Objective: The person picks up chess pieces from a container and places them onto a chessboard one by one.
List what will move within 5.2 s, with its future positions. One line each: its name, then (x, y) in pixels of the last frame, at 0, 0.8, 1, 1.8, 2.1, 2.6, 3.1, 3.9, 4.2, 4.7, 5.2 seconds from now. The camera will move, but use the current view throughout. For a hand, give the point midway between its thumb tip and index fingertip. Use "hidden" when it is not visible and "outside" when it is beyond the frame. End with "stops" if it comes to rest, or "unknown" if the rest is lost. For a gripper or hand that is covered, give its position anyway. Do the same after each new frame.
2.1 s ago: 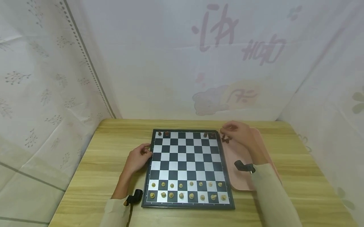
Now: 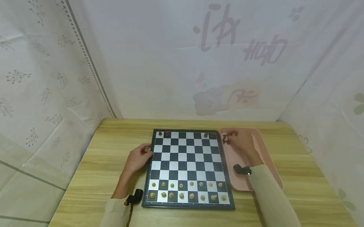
dark brown chess bishop: hidden (227, 133) (227, 132) (223, 130) (220, 128) (212, 128) (204, 131) (199, 134) stops
right hand: (235, 136) (235, 135) (236, 134) (232, 129) (228, 128) (220, 128) (210, 131) (205, 136) (209, 133) (223, 128) (240, 128)

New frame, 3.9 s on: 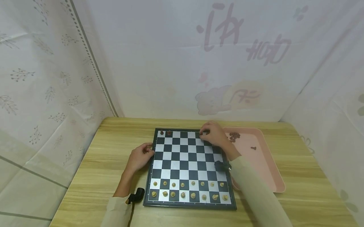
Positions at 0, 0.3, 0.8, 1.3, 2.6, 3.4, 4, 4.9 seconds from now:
dark brown chess bishop: hidden hidden hidden hidden (238, 135) (235, 133) (234, 128) (214, 123)
right hand: (207, 136) (211, 133) (224, 128) (242, 128) (245, 137) (245, 134) (241, 130) (221, 124)

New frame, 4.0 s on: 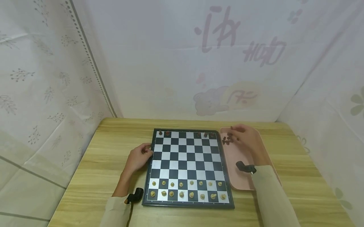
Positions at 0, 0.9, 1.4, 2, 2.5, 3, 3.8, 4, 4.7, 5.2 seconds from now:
dark brown chess bishop: (231, 128) (212, 123) (194, 124) (180, 128) (176, 132) stops
right hand: (238, 130) (219, 125) (200, 124) (186, 130) (181, 134) (181, 135) (203, 130) (215, 129) (241, 135) (241, 138)

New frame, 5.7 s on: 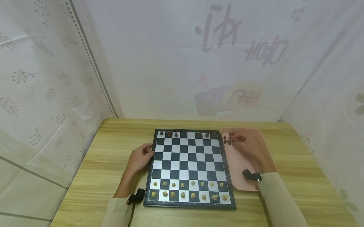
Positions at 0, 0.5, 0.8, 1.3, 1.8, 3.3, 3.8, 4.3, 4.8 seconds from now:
tall dark brown chess piece: hidden hidden hidden hidden (233, 136) (232, 134) (230, 131) (224, 128) (217, 127)
right hand: (241, 140) (239, 140) (240, 139) (241, 137) (241, 137) (239, 135) (237, 133) (230, 131) (223, 129)

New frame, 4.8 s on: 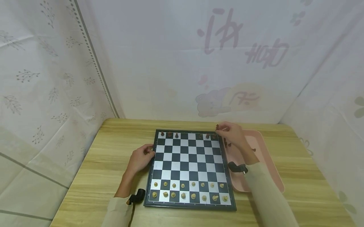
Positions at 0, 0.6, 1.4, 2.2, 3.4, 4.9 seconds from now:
tall dark brown chess piece: (217, 128) (211, 126) (200, 125) (192, 124) (184, 131) (184, 134)
right hand: (224, 131) (216, 129) (206, 127) (198, 127) (190, 132) (191, 135)

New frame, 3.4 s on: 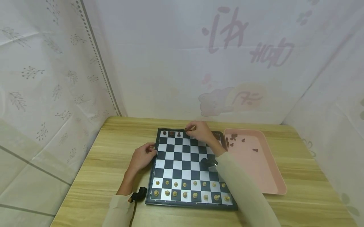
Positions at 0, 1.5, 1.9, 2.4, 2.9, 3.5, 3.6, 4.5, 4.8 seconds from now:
right hand: (192, 132) (193, 134) (193, 134) (204, 129) (221, 127) (236, 132) (237, 134) (235, 141) (235, 142)

